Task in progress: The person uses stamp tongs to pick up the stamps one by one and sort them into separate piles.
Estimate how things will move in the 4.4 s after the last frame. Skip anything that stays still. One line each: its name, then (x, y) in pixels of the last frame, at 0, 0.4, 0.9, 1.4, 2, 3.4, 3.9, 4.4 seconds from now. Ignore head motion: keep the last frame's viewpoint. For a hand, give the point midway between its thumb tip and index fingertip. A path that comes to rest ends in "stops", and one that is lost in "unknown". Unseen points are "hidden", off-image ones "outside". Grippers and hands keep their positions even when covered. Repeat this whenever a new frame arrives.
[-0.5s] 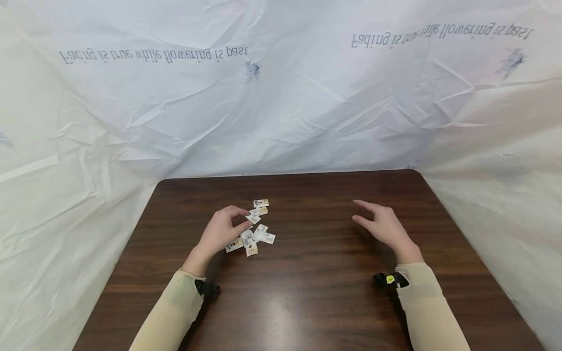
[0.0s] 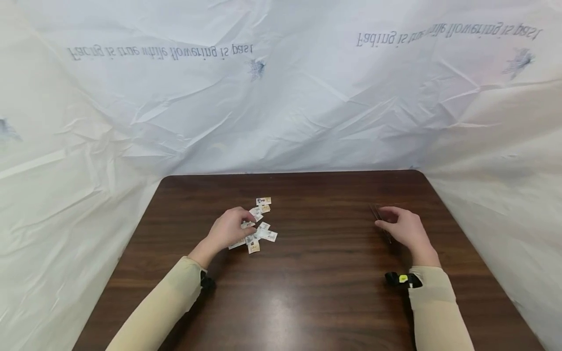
metal stamp tongs: (381, 222) (381, 221) (380, 221) (379, 221) (372, 218) (291, 241) (284, 228) (278, 225)
left hand: (257, 228) (264, 234) stops
right hand: (382, 217) (382, 221) (383, 223) (384, 225) (379, 222) (294, 244) (288, 228) (282, 227)

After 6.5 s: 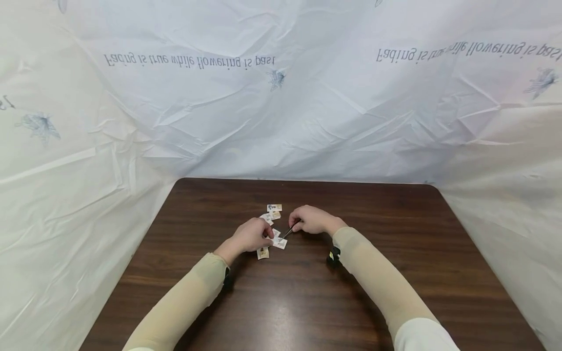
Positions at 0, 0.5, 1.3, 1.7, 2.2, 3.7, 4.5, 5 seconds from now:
metal stamp tongs: (291, 230) (291, 230) (298, 229) (307, 225) (327, 222) (383, 222) (388, 216) (387, 215)
white postage stamp: (280, 243) (280, 243) (284, 236) (292, 229) (311, 218) (363, 219) (369, 214) (369, 214)
right hand: (294, 230) (294, 231) (303, 228) (312, 226) (332, 223) (391, 224) (397, 219) (396, 219)

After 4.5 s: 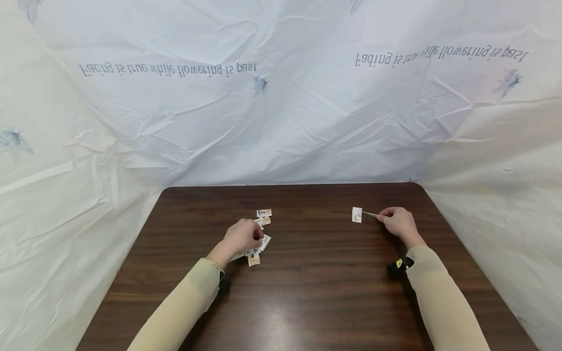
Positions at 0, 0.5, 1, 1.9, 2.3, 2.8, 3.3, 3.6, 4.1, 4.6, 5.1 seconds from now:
metal stamp tongs: (375, 215) (374, 215) (374, 215) (375, 215) (375, 216) (376, 215) (348, 212) (322, 222) (290, 236) (286, 238) (282, 237)
right hand: (384, 218) (383, 218) (383, 218) (384, 218) (384, 218) (382, 216) (353, 214) (325, 224) (295, 238) (288, 240) (286, 239)

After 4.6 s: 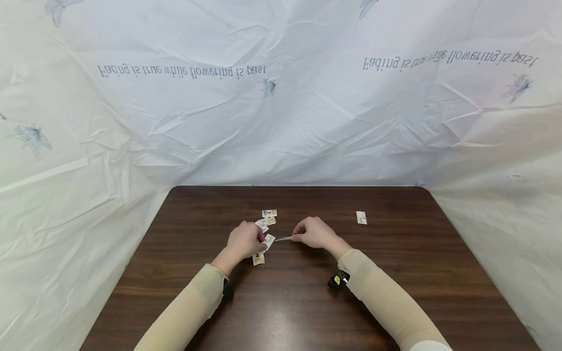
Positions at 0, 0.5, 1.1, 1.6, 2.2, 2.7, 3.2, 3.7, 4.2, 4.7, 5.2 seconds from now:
metal stamp tongs: (291, 238) (288, 237) (284, 232) (283, 230) (291, 230) (294, 234) (286, 230) (283, 228) (281, 227) (282, 229) (287, 230)
right hand: (293, 240) (291, 239) (288, 233) (287, 231) (296, 231) (299, 236) (291, 229) (286, 228) (284, 225) (286, 226) (290, 228)

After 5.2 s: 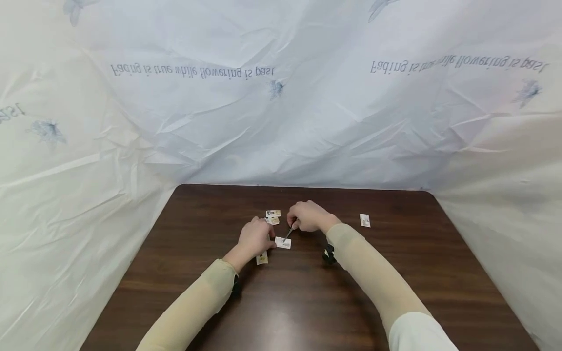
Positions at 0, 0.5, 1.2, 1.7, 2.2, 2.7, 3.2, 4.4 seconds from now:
metal stamp tongs: (291, 230) (295, 232) (305, 233) (318, 233) (328, 231) (344, 229) (362, 229) (386, 232)
white postage stamp: (283, 243) (284, 243) (290, 239) (302, 235) (312, 231) (329, 227) (346, 225) (370, 225)
left hand: (276, 245) (277, 244) (279, 242) (284, 239) (285, 238) (290, 235) (292, 231) (290, 229)
right hand: (294, 228) (299, 231) (309, 234) (322, 235) (334, 232) (351, 231) (368, 232) (394, 234)

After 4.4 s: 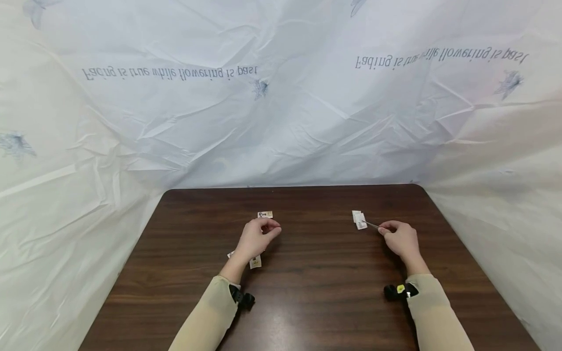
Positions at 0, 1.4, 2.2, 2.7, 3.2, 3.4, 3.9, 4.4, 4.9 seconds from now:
metal stamp tongs: (377, 227) (385, 228) (385, 226) (380, 224) (351, 226) (328, 228) (285, 241) (268, 246) (266, 246)
left hand: (281, 230) (280, 229) (277, 228) (261, 226) (244, 238) (248, 244) (249, 248) stops
right hand: (385, 230) (393, 231) (394, 229) (388, 227) (354, 225) (332, 230) (288, 245) (272, 250) (270, 251)

